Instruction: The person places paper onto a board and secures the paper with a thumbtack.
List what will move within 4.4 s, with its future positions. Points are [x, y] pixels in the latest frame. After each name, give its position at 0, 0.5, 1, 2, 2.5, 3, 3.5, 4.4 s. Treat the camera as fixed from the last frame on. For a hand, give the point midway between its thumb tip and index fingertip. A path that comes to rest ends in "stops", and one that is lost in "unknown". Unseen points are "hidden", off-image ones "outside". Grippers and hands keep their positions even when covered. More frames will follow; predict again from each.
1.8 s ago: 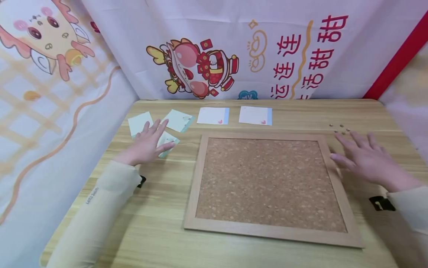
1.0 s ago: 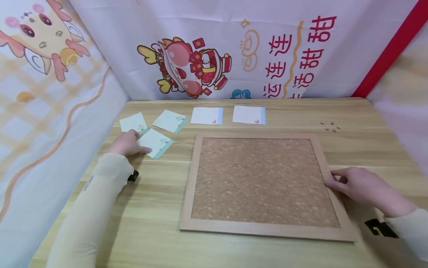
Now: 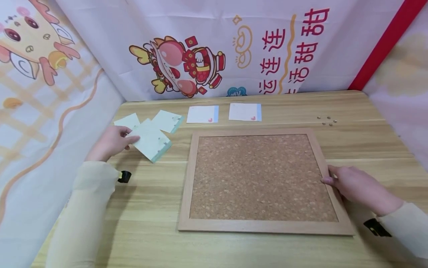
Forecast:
light green note paper: [150, 141] [168, 139] [193, 151] [216, 151] [218, 152] stops
left hand: [135, 139] [151, 133] [177, 140] [207, 139] [210, 141] [209, 144] [211, 142] [219, 150]

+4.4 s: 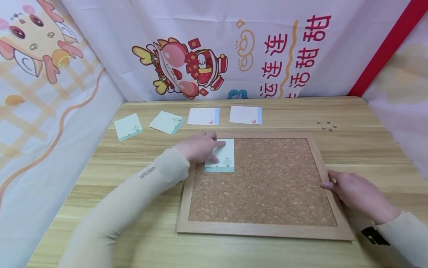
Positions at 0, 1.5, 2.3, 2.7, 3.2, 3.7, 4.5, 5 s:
small metal thumbtack: [323, 129] [323, 129] [323, 128] [324, 125] [304, 128] [280, 143] [241, 157] [221, 175]
left hand: [219, 151] [215, 158] [211, 157] stops
right hand: [318, 183] [330, 134] [320, 129] [323, 123] [301, 128] [277, 143] [241, 157] [228, 184]

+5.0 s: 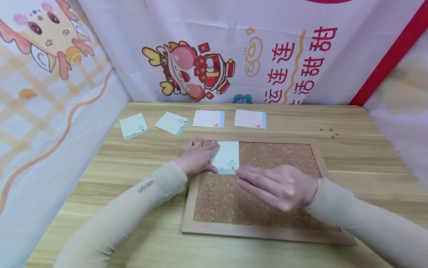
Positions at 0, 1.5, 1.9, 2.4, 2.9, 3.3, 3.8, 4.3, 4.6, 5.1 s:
small metal thumbtack: [237, 173] [227, 140] [223, 147] stops
right hand: [240, 184] [224, 141] [220, 146] [219, 146] [219, 147] stops

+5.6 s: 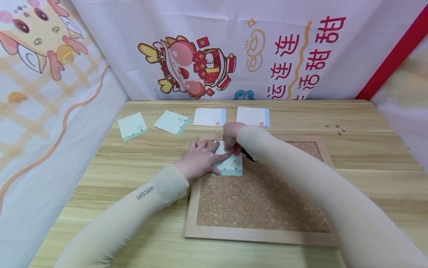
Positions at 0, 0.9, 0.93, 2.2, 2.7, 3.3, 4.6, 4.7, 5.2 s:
light green note paper: [172, 123] [172, 123] [172, 123] [172, 123] [172, 123] [174, 124] [169, 120] [169, 119] [174, 105]
left hand: [224, 164] [224, 164] [224, 164] [224, 164] [222, 163] [164, 117] [157, 123] [156, 121] [162, 109]
right hand: [224, 149] [248, 126] [252, 125] [324, 162] [325, 165] stops

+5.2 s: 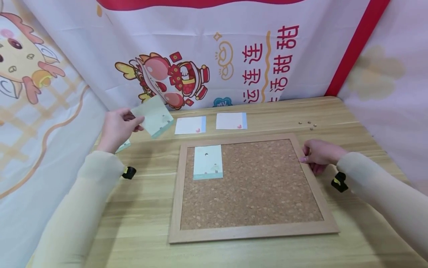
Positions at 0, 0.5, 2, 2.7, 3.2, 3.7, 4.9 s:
light green note paper: [152, 116] [191, 131] [244, 159] stops
left hand: [139, 121] [176, 133] [229, 157] [228, 154] [230, 152] [228, 152] [244, 165]

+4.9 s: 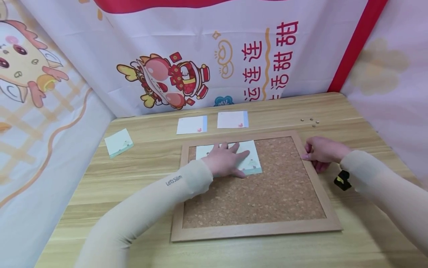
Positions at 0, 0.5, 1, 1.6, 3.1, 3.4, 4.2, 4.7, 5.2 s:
small metal thumbtack: [314, 126] [314, 126] [314, 126] [312, 126] [250, 138] [237, 154] [243, 137] [243, 136] [238, 147]
left hand: [244, 163] [243, 164] [237, 160] [234, 161] [235, 166] stops
right hand: [300, 156] [300, 156] [311, 129] [309, 126] [250, 142] [241, 156] [243, 137] [241, 137] [237, 145]

